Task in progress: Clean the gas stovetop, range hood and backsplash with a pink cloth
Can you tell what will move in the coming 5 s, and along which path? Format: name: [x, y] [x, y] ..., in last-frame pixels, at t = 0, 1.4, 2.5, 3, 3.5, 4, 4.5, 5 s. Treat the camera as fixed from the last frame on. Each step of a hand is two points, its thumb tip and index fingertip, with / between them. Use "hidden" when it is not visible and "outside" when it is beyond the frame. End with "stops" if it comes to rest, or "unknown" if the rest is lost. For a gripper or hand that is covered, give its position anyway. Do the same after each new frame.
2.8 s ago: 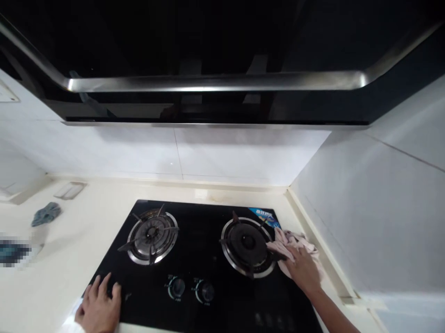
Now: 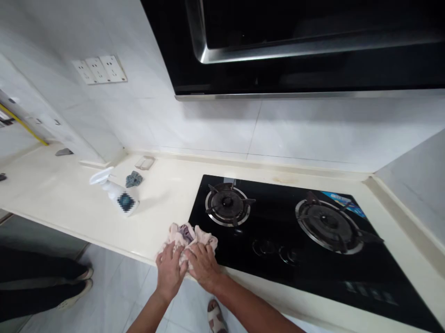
pink cloth: [188, 243] outside [346, 273] [385, 278] [340, 280] [363, 282] [385, 285] [392, 284]
black pronged burner grate: [330, 221] [330, 221] [330, 221] [330, 221] [330, 221] [330, 221] [330, 221] [340, 212]
left hand: [183, 259]/[184, 247] [442, 310]/outside [346, 301]/[339, 282] [394, 303]/[386, 287] [322, 306]/[323, 281] [301, 229]/[305, 228] [307, 211]/[310, 216] [329, 200]/[325, 206]

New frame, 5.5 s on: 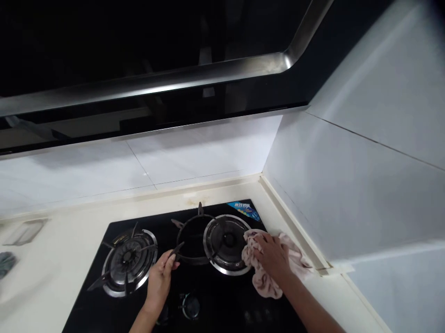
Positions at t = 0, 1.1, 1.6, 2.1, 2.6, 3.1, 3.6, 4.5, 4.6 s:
pink cloth: [273, 261] [234, 207] [262, 244] [256, 272] [259, 229] [231, 211] [244, 218] [239, 287] [241, 289]
black pronged burner grate: [200, 238] [186, 233] stops
left hand: [175, 255]/[177, 252] [166, 254]/[168, 252] [141, 324]/[144, 307] unknown
right hand: [257, 247]/[254, 239] [233, 221]/[226, 219] [254, 265]/[247, 253] [248, 261]/[250, 260] [226, 218]/[227, 220] [218, 221]/[216, 221] [240, 220]/[239, 215] [224, 293]/[222, 280] [229, 293]/[228, 279]

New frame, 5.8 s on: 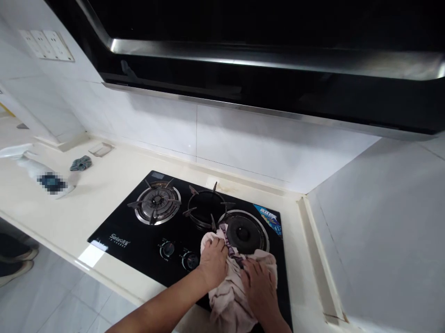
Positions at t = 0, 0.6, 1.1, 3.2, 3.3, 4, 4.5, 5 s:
pink cloth: [236, 282] [251, 277] [248, 261] [226, 277] [231, 278] [246, 278] [242, 264] [245, 271]
left hand: [230, 263]/[229, 250] [240, 290]/[236, 263] [243, 311]/[248, 286] [213, 293]/[217, 263] [212, 292]/[219, 266] [220, 285]/[230, 266] stops
right hand: [244, 272]/[243, 262] [269, 244]/[270, 248] [229, 217]/[229, 222] [216, 232]/[211, 225] [221, 242]/[218, 232] [259, 232]/[254, 232] [233, 212]/[231, 215] [252, 227]/[250, 220]

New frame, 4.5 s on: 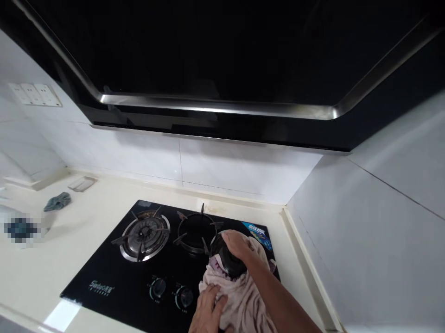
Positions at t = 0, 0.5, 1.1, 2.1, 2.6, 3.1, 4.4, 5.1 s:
pink cloth: [240, 292] [243, 300] [240, 302] [249, 315] [254, 330] outside [253, 292] [254, 292]
left hand: [223, 327]/[226, 299] [222, 323]/[225, 297] [219, 318]/[220, 292] outside/[233, 299] outside/[231, 329] [231, 303]/[225, 299] outside/[248, 299] [243, 319]/[249, 308]
right hand: [224, 234]/[223, 238] [244, 247]/[241, 240] [235, 287]/[235, 285] outside/[233, 313] outside/[253, 309] [272, 316]/[269, 300] [231, 232]/[226, 231] [244, 244]/[242, 240]

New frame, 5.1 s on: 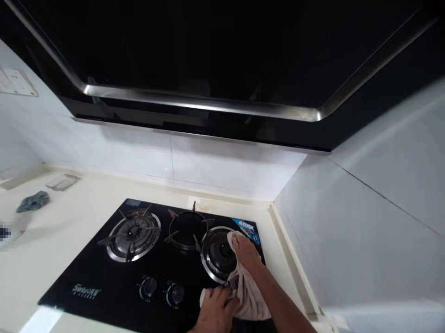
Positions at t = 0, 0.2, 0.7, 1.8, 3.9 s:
pink cloth: [243, 287] [242, 301] [234, 318] [247, 318] [228, 296]
left hand: [233, 314]/[239, 302] [225, 327]/[231, 316] outside outside/[225, 311] outside/[234, 297]
right hand: [235, 241]/[232, 238] [242, 257]/[241, 259] [210, 285]/[212, 287] [249, 272]/[245, 269] [233, 311]/[222, 295]

